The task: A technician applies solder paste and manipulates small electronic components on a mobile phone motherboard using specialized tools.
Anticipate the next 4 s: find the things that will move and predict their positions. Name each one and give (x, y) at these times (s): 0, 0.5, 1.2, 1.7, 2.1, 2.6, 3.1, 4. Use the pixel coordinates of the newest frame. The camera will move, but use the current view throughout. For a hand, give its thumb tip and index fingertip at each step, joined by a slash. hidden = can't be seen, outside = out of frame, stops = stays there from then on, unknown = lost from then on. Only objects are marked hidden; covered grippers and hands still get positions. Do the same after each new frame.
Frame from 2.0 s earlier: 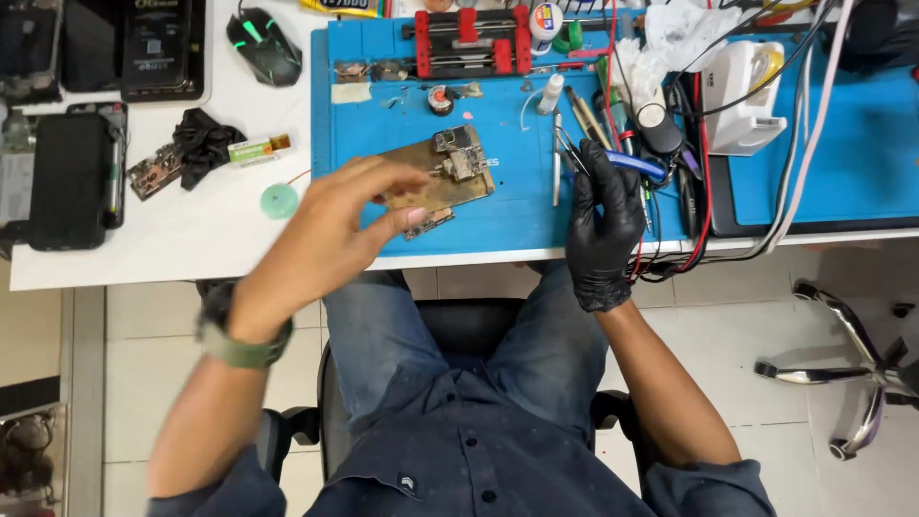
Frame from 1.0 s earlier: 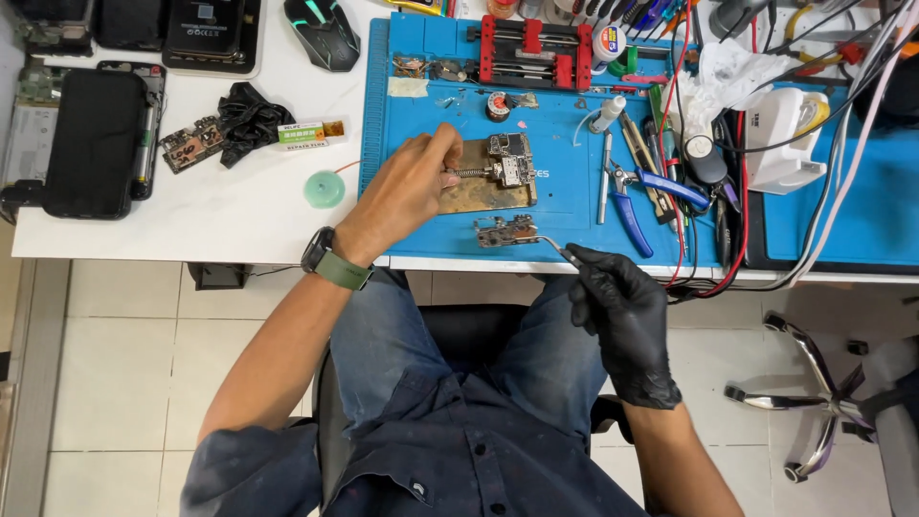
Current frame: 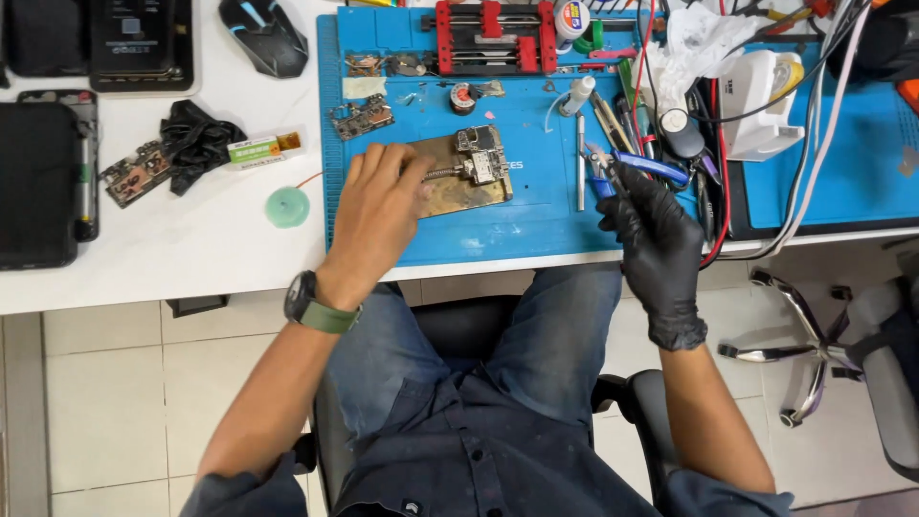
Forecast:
brass PCB holder with clamped motherboard: (457, 172) (438, 184) (459, 171) (473, 157) (472, 156) (471, 161) (437, 163) (407, 174)
curved metal tweezers: (603, 169) (605, 142) (542, 120) (525, 110) (519, 106) (533, 101) (569, 108) (599, 194)
left hand: (427, 184)/(428, 171) (397, 164)/(431, 173) (486, 237)/(426, 120) (477, 240)/(465, 116) (475, 239)/(466, 113) (459, 241)/(462, 127) (419, 239)/(430, 113) (449, 235)/(367, 206)
right hand: (622, 193)/(620, 165) (617, 205)/(610, 183) (596, 196)/(596, 172) (603, 200)/(603, 180) (601, 200)/(600, 179) (603, 200)/(601, 178) (601, 202)/(602, 175) (593, 217)/(587, 205)

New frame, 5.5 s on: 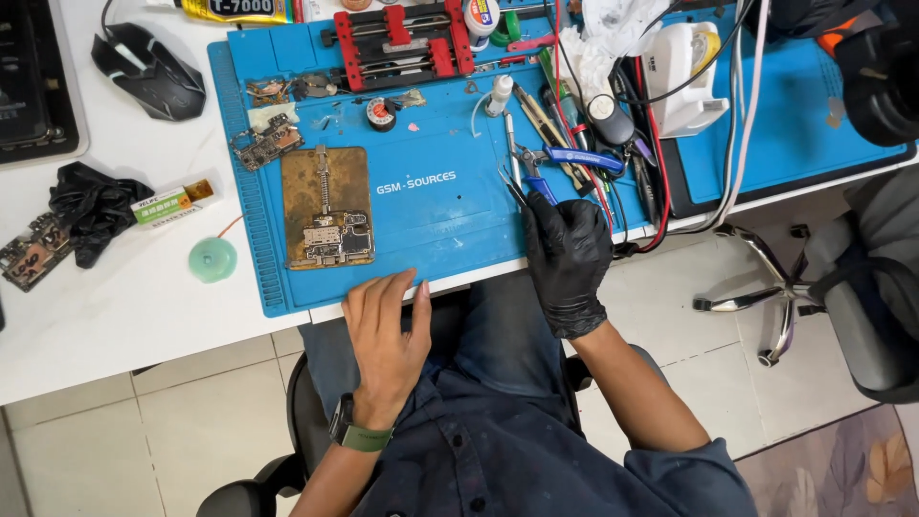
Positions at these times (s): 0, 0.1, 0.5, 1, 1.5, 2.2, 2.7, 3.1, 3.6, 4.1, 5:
stained white tissue: (620, 20) (620, 20) (620, 20) (554, 133) (476, 266) (380, 273) (420, 118) (419, 136) stops
small red-labelled solder spool: (381, 112) (381, 112) (381, 112) (381, 112) (381, 112) (381, 112) hidden hidden hidden (367, 110) (344, 121)
left hand: (423, 285)/(415, 269) (420, 284)/(415, 269) (433, 299)/(426, 289) (426, 305)/(426, 290) (423, 265)/(434, 253) (331, 276)/(335, 266) (398, 98)/(390, 80) (382, 114)/(369, 74) (350, 107)/(397, 60) (338, 115)/(372, 46) (586, 467)/(588, 457)
right hand: (532, 208)/(531, 193) (532, 206)/(534, 191) (667, 55)/(670, 44) unknown

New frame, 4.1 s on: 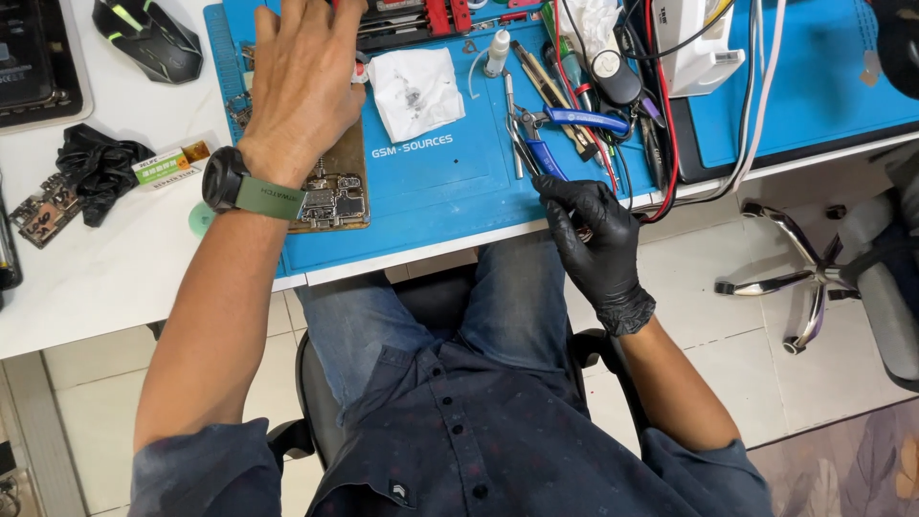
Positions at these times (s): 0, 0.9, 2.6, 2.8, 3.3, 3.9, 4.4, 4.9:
clean white tissue sheet: hidden hidden hidden hidden hidden (556, 326) (435, 342) (387, 326)
small red-labelled solder spool: (359, 69) (335, 80) (335, 80) (335, 80) (335, 80) (335, 80) hidden hidden
left hand: (331, 75)/outside (558, 422)/(561, 411) (433, 428)/(436, 414) (420, 405)/(424, 392) (446, 349)/(453, 336) (522, 334)/(530, 290) (385, 317)/(382, 300) (364, 340)/(329, 317)
right hand: (554, 202)/(543, 182) (513, 224)/(498, 210) (558, 197)/(566, 192) (562, 204)/(555, 202) (563, 256)/(563, 262) (622, 288)/(615, 284) (492, 275)/(486, 261) (547, 242)/(548, 229)

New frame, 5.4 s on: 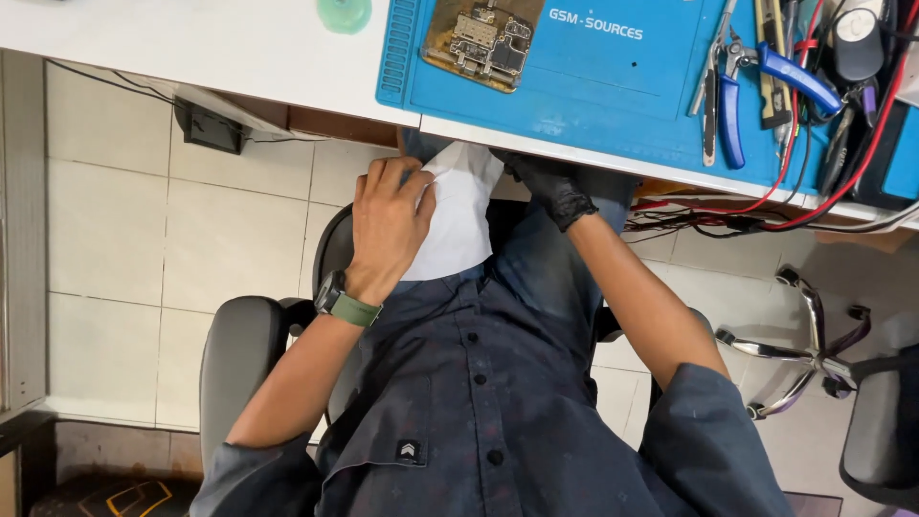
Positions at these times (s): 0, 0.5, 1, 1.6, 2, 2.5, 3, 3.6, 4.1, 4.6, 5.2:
clean white tissue sheet: (452, 215) (443, 243) (445, 249) (434, 231) (434, 214) (429, 205) (418, 211) (466, 192) (445, 210) stops
left hand: (429, 185)/(431, 182) (417, 277)/(420, 279) (421, 241)/(405, 212) (388, 206)/(388, 206) (394, 196)/(391, 194) (396, 216)/(382, 195) (397, 225)/(372, 195) (480, 190)/(450, 160) (412, 183)/(409, 201) (428, 191)/(412, 208) (421, 179)/(414, 194)
right hand: (499, 154)/(504, 153) (502, 254)/(491, 242) (480, 209)/(478, 180) (486, 189)/(485, 183) (487, 165)/(497, 171) (442, 257)/(426, 228) (465, 253)/(429, 206) (503, 195)/(505, 174) (470, 192)/(478, 193) (469, 197)/(479, 203) (460, 176)/(470, 171)

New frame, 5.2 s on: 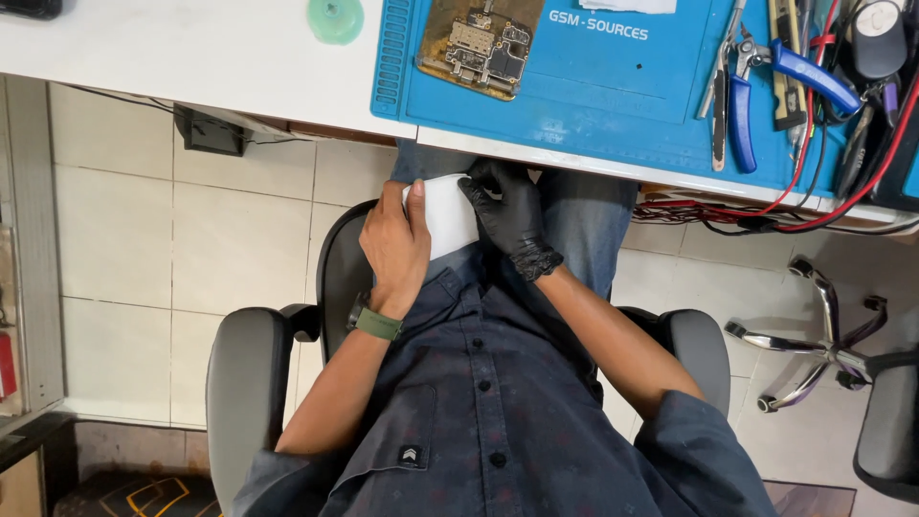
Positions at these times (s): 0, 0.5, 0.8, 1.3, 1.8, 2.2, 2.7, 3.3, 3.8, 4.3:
clean white tissue sheet: (447, 214) (439, 210) (427, 229) (627, 136) (596, 138) (586, 140) (622, 95) (614, 89) stops
left hand: (419, 188)/(413, 203) (422, 199)/(413, 208) (417, 229)/(403, 238) (616, 116)/(583, 133) (584, 118)/(568, 124) (566, 119)/(553, 129) (607, 71)/(585, 70) (580, 74)/(583, 62) (559, 93)/(583, 70) (600, 93)/(588, 78)
right hand: (460, 181)/(470, 176) (468, 178)/(475, 177) (522, 212)/(524, 186) (704, 20)/(717, 19) (660, 59)/(664, 56) (642, 57)/(664, 62) (686, 33)/(691, 21) (640, 53)/(639, 48) (654, 31)/(651, 13) (636, 59)/(628, 35)

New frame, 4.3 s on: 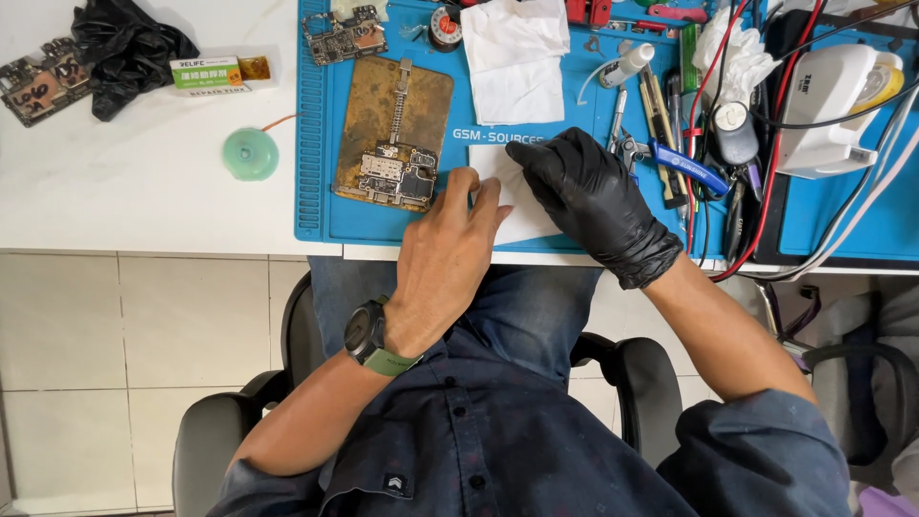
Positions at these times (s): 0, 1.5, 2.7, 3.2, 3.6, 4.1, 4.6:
soldering iron: hidden hidden hidden hidden hidden (609, 242) (643, 218)
left hand: (504, 203)/(492, 190) (475, 229)/(491, 218) (510, 245)/(508, 212) (510, 252)/(509, 211) (518, 242)/(509, 206) (519, 225)/(505, 207) (537, 189)/(531, 204)
right hand: (533, 166)/(521, 151) (510, 188)/(510, 169) unknown

